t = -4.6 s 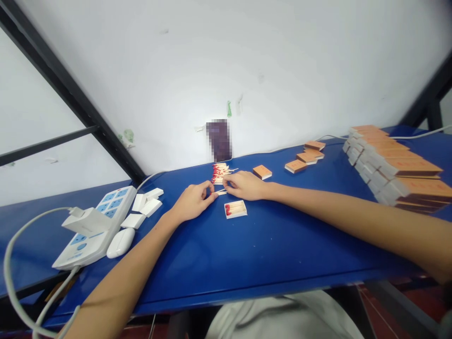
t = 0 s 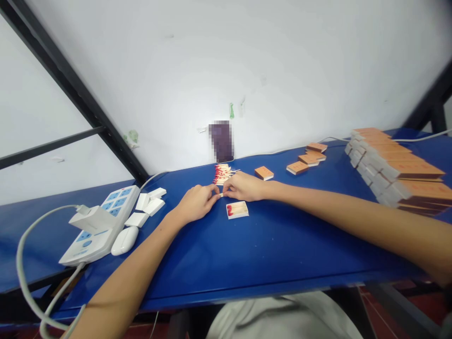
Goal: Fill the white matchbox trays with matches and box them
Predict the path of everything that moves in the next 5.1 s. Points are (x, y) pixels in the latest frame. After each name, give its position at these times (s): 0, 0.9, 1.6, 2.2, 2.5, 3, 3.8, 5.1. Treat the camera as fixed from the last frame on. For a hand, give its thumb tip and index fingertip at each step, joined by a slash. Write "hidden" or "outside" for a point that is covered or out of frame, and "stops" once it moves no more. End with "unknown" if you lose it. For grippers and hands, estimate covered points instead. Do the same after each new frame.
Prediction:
small bunch of red-tipped matches: (222, 195) (222, 194) (224, 194) (225, 193) (227, 195) (236, 204) stops
left hand: (221, 195)/(218, 197) (220, 196)/(218, 198) (222, 195)/(219, 198) (221, 196)/(217, 196) (223, 199)/(217, 197) (234, 208)/(229, 207) (235, 217)/(227, 207) (238, 210)/(237, 202)
right hand: (226, 194)/(227, 197) (227, 194)/(229, 199) (229, 194)/(230, 197) (228, 195)/(230, 197) (231, 197)/(234, 199) (244, 206)/(246, 210) (245, 206)/(245, 204) (247, 203)/(248, 203)

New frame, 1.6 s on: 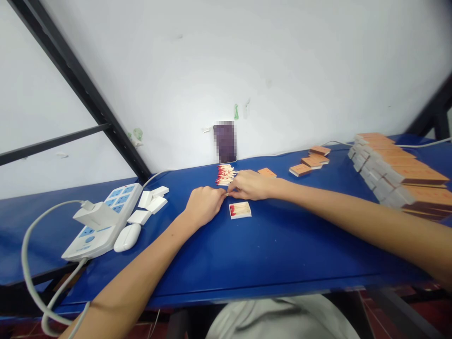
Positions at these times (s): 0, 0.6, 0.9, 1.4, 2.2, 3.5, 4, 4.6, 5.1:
small bunch of red-tipped matches: (227, 194) (227, 193) (229, 195) (239, 204) stops
left hand: (225, 195)/(221, 198) (224, 196)/(219, 196) (226, 199)/(220, 198) (237, 209)/(231, 208) (237, 217)/(230, 207) (240, 211)/(240, 202) stops
right hand: (231, 195)/(232, 198) (230, 195)/(232, 197) (234, 197)/(237, 200) (247, 207)/(249, 210) (248, 207)/(248, 205) (250, 204)/(251, 204) (250, 203)/(249, 204) (248, 209)/(251, 207) (249, 205)/(250, 205)

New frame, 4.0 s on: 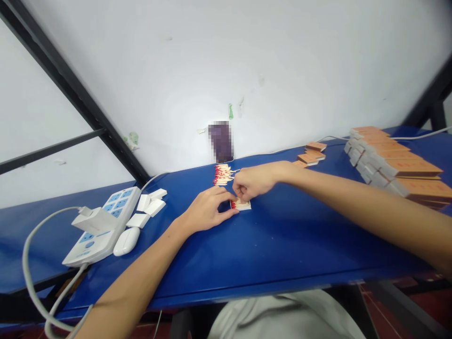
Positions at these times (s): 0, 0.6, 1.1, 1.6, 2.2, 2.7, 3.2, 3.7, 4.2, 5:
white tray holding matches: (240, 203) (240, 204) (240, 204) (238, 201) (236, 199) (236, 199) (237, 195) (341, 153) (420, 179) hidden
orange matchbox sleeve: hidden hidden hidden (264, 174) (252, 197) (246, 196) (239, 194) (351, 154) (438, 179) (434, 182)
empty white matchbox tray: (158, 194) (158, 194) (158, 194) (158, 194) (158, 194) (158, 194) (158, 194) (171, 192) (182, 190) (195, 188)
empty white matchbox tray: (144, 202) (144, 202) (144, 202) (144, 202) (144, 202) (144, 202) (144, 202) (144, 202) (151, 202) (165, 201)
left hand: (238, 210)/(238, 203) (238, 210)/(237, 203) (238, 211)/(237, 202) (236, 208)/(233, 200) (235, 205)/(232, 198) (236, 207)/(232, 200) (235, 204)/(230, 196) (179, 185)/(172, 181) (183, 175)/(182, 171) (198, 175)/(201, 185)
right hand: (247, 202)/(246, 203) (245, 208)/(248, 206) (246, 204)/(247, 205) (252, 173)/(259, 169) (253, 210)/(235, 193) (247, 206)/(234, 195) (242, 203)/(233, 194) (354, 168)/(346, 160) (430, 192)/(417, 175) (292, 189)/(285, 180)

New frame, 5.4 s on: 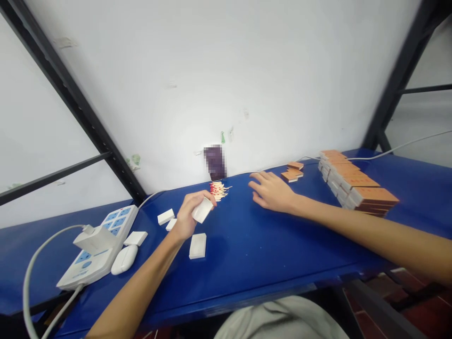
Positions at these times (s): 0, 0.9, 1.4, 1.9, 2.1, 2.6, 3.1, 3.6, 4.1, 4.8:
empty white matchbox tray: (202, 210) (233, 218) (235, 223) (235, 223) (235, 223) (236, 226) (227, 223) stops
left hand: (206, 197)/(215, 208) (230, 214)/(233, 210) (217, 208)/(218, 204) (212, 208)/(214, 204) (209, 207)/(213, 203) (203, 207)/(215, 204) (207, 208)/(209, 203) (208, 208)/(207, 198) (212, 206)/(209, 197) (212, 207)/(213, 196)
right hand: (255, 192)/(252, 188) (228, 188)/(227, 187) (233, 189)/(232, 189) (230, 204)/(231, 203) (227, 200)/(229, 204) (240, 228)/(229, 226) (226, 214)/(226, 215) (230, 199)/(226, 198) (229, 199)/(224, 193) (225, 196)/(220, 196)

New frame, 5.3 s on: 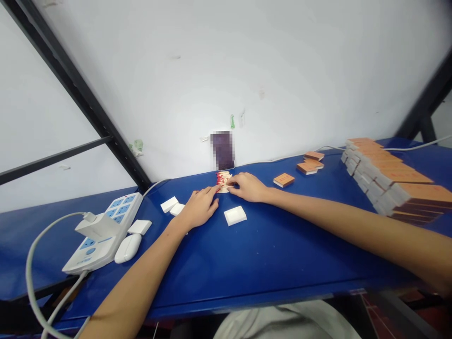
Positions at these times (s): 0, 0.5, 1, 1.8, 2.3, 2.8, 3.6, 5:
left hand: (219, 199)/(222, 186) (218, 199)/(220, 185) (217, 199)/(220, 186) (218, 199)/(218, 193) (219, 201)/(221, 196) (215, 200)/(221, 194) (217, 192)/(219, 192) (220, 194)/(224, 191)
right hand: (229, 188)/(226, 188) (226, 191)/(225, 192) (231, 196)/(230, 198) (233, 197)/(226, 189) (233, 196)/(228, 195) (233, 197)/(227, 196) (234, 196)/(227, 194) (239, 189)/(232, 190)

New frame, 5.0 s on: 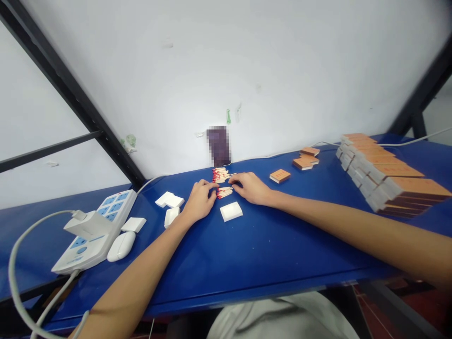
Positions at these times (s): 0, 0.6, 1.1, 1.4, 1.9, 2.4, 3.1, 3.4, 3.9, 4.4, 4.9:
left hand: (216, 190)/(220, 187) (216, 191)/(220, 187) (215, 190)/(220, 187) (212, 190)/(221, 186) (214, 194)/(226, 191) (216, 195)/(226, 190) (214, 195)/(223, 194) (217, 193)/(217, 201) (217, 199)/(220, 199) stops
right hand: (235, 186)/(228, 186) (233, 187)/(232, 189) (232, 186)/(230, 188) (235, 186)/(232, 187) (233, 187)/(229, 188) (235, 194)/(229, 197) (235, 195)/(227, 198) (234, 196)/(227, 199) stops

